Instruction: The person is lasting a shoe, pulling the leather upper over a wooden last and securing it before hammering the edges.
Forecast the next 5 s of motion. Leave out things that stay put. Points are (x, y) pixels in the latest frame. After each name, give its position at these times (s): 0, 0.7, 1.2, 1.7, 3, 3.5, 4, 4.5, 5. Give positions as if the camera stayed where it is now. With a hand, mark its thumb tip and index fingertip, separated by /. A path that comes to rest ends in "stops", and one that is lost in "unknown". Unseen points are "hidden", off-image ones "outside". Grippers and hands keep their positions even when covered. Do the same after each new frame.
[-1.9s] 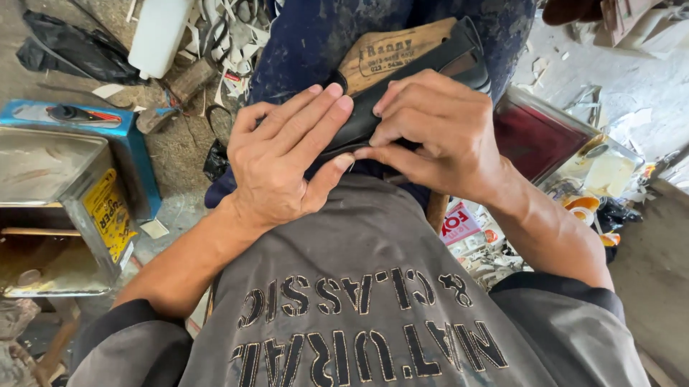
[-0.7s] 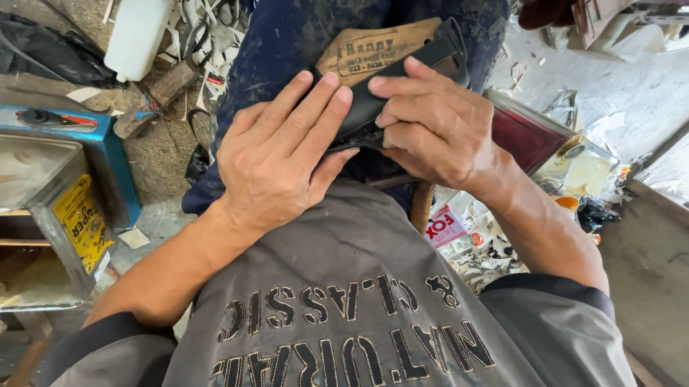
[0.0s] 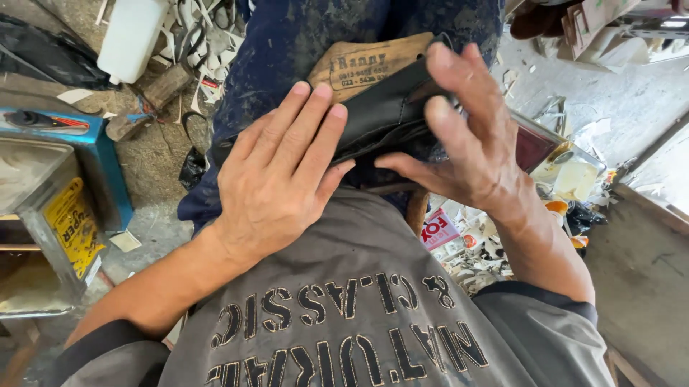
black leather shoe on a wooden last: (355, 113) (366, 122) (357, 117) (358, 113) (362, 117) (364, 107) (358, 106) (351, 119) (333, 126)
left hand: (354, 162)/(341, 110) (370, 165)/(357, 116) (353, 163)/(354, 119) (349, 161)/(349, 120) (361, 167)/(354, 124) (358, 158)/(351, 119) (357, 157)/(345, 123) (352, 165)/(338, 127) (326, 173)/(312, 128)
right hand: (381, 159)/(436, 110) (376, 159)/(391, 150) (360, 154)/(382, 152) (351, 146)/(378, 141) (377, 161)/(400, 139) (366, 142)/(396, 141) (364, 137)/(393, 125) (357, 147)/(396, 83) (344, 167)/(365, 129)

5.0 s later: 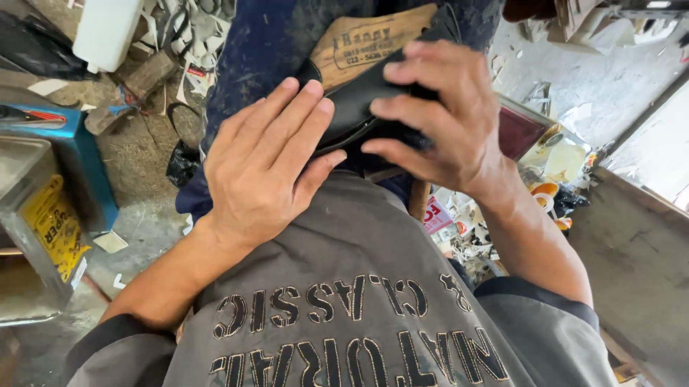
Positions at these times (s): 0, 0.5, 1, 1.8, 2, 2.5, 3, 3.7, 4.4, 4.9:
black leather shoe on a wooden last: (350, 102) (342, 101) (357, 97) (338, 87) (335, 89) (357, 105) (339, 82) (338, 77) (339, 90) (344, 90)
left hand: (344, 152)/(328, 105) (335, 142)/(327, 101) (343, 152)/(343, 116) (326, 145)/(328, 98) (319, 142)/(328, 101) (320, 146)/(343, 130) (314, 134)/(323, 97) (309, 123)/(325, 99) (309, 148)/(319, 108) (300, 130)/(315, 135)
right hand: (361, 146)/(383, 105) (337, 136)/(361, 131) (406, 113)/(421, 57) (333, 141)/(355, 129) (329, 137)/(348, 133) (397, 88)/outside (330, 138)/(352, 126) (322, 127)/(346, 119) (310, 139)/(313, 77) (355, 136)/(369, 110)

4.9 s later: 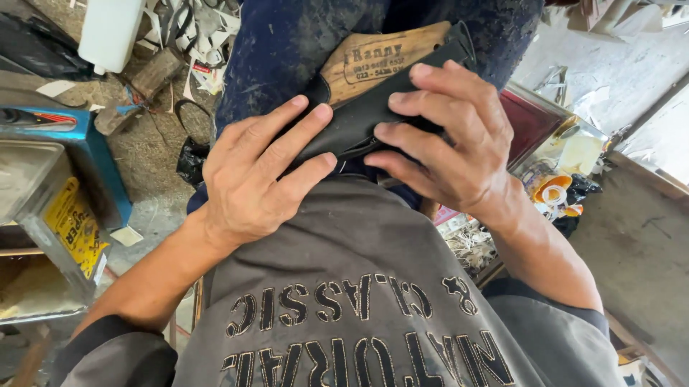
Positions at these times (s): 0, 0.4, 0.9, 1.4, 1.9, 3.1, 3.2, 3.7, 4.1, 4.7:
left hand: (314, 156)/(329, 159) (315, 159)/(335, 157) (341, 160)/(351, 159) (340, 164)/(354, 154) (351, 158)/(359, 154) (343, 163)/(362, 156) (341, 160)/(361, 157) (348, 158)/(369, 154) (350, 156)/(371, 148) (349, 159)/(359, 150)
right hand: (369, 158)/(383, 130) (357, 150)/(381, 143) (352, 145)/(386, 135) (363, 149)/(378, 109) (363, 147)/(390, 136) (367, 144)/(365, 69) (407, 129)/(434, 61) (381, 146)/(399, 133) (376, 130)/(398, 126) (361, 140)/(378, 74)

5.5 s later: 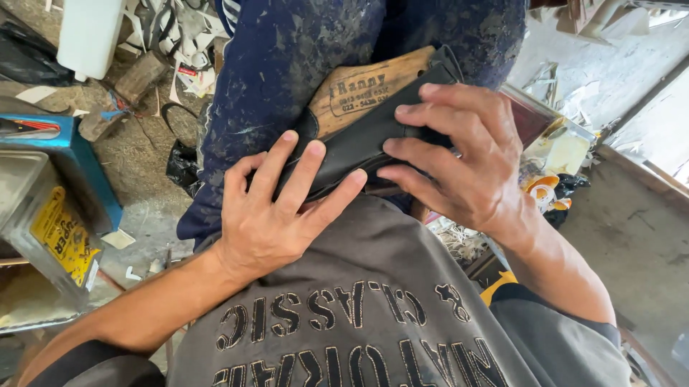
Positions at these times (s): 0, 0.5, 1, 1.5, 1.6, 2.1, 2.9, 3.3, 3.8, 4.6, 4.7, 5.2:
black leather shoe on a wooden last: (353, 138) (356, 136) (351, 134) (338, 154) (339, 154) (322, 165) (329, 162) (353, 144) (376, 152) (377, 88) (395, 78) (399, 62)
cobbler's hammer with wooden handle: (418, 204) (418, 204) (418, 204) (418, 204) (418, 204) (418, 204) (418, 204) (418, 204) (418, 204) (505, 214) (560, 246) (534, 232)
left hand: (335, 183)/(362, 172) (342, 184)/(363, 173) (331, 180)/(357, 171) (316, 196)/(297, 156) (320, 201)/(301, 157) (310, 219)/(300, 161) (309, 210)/(305, 170) (307, 205)/(296, 164) (334, 209)/(312, 170) (363, 86)/(350, 33) (385, 68)/(367, 7) (403, 49)/(358, 7)
right hand: (379, 167)/(391, 143) (369, 161)/(393, 151) (359, 116)/(375, 70) (409, 170)/(432, 136) (384, 188)/(405, 158) (320, 201)/(330, 191) (312, 178)/(304, 142) (458, 157)/(498, 113) (421, 177)/(475, 109) (466, 200)/(481, 195) (522, 236)/(537, 192) (462, 207)/(471, 186)

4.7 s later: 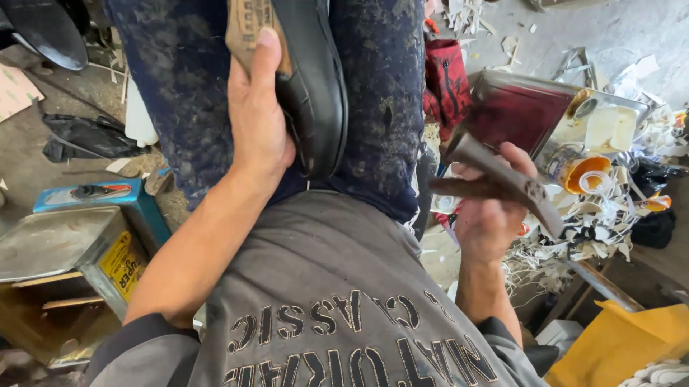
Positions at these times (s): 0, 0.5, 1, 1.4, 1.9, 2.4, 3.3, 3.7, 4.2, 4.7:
black leather shoe on a wooden last: (296, 59) (308, 50) (307, 51) (304, 50) (304, 45) (304, 33) (300, 25) stops
cobbler's hammer with wooden handle: (504, 185) (442, 182) (434, 175) (442, 133) (443, 158) (436, 139) (434, 129) (456, 108) (429, 114) (437, 76)
left hand: (264, 44)/(260, 11) (289, 31)/(268, 19) (290, 32)/(263, 23) (292, 40)/(268, 26) (283, 29)/(262, 8) (287, 19)/(260, 5) (288, 26)/(269, 15) (288, 25)/(267, 11) (291, 30)/(271, 18) (295, 43)/(271, 32)
right hand: (490, 197)/(507, 151) (398, 168)/(408, 148) (383, 161)/(394, 138) (377, 138)/(382, 123) (392, 143)/(401, 123) (381, 124)/(383, 115) (376, 116)/(380, 109) (395, 110)/(396, 86) (374, 107)/(378, 86) (370, 83)/(374, 62)

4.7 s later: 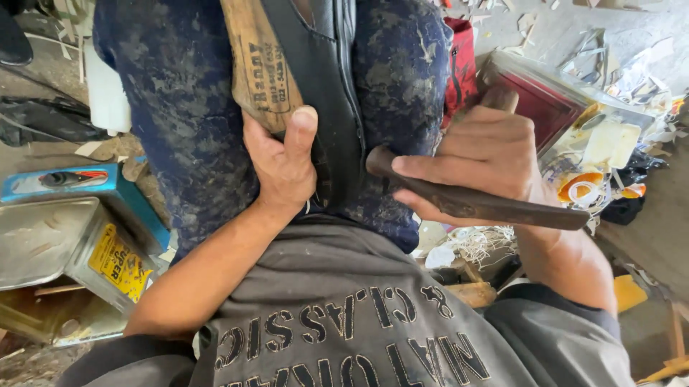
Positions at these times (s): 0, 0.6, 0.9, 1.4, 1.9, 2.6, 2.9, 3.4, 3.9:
black leather shoe on a wooden last: (307, 77) (315, 96) (312, 162) (309, 163) (307, 164) (308, 158) (310, 157) (305, 161) (306, 164)
cobbler's hammer with wooden handle: (468, 201) (488, 201) (453, 264) (441, 273) (418, 264) (436, 254) (431, 243) (452, 284) (433, 257)
left hand: (306, 114)/(274, 77) (308, 131)/(273, 76) (307, 190)/(290, 161) (311, 185)/(282, 143) (309, 195)/(280, 148) (303, 188)/(289, 158) (309, 185)/(284, 154) (291, 190)/(288, 192) (291, 190)/(290, 199)
right hand: (394, 192)/(399, 164) (396, 206)/(396, 184) (397, 254)/(396, 227) (386, 259)/(381, 238) (342, 248)/(359, 238) (378, 241)/(385, 217) (370, 234)/(366, 215) (387, 267)/(391, 240) (379, 239)/(386, 216)

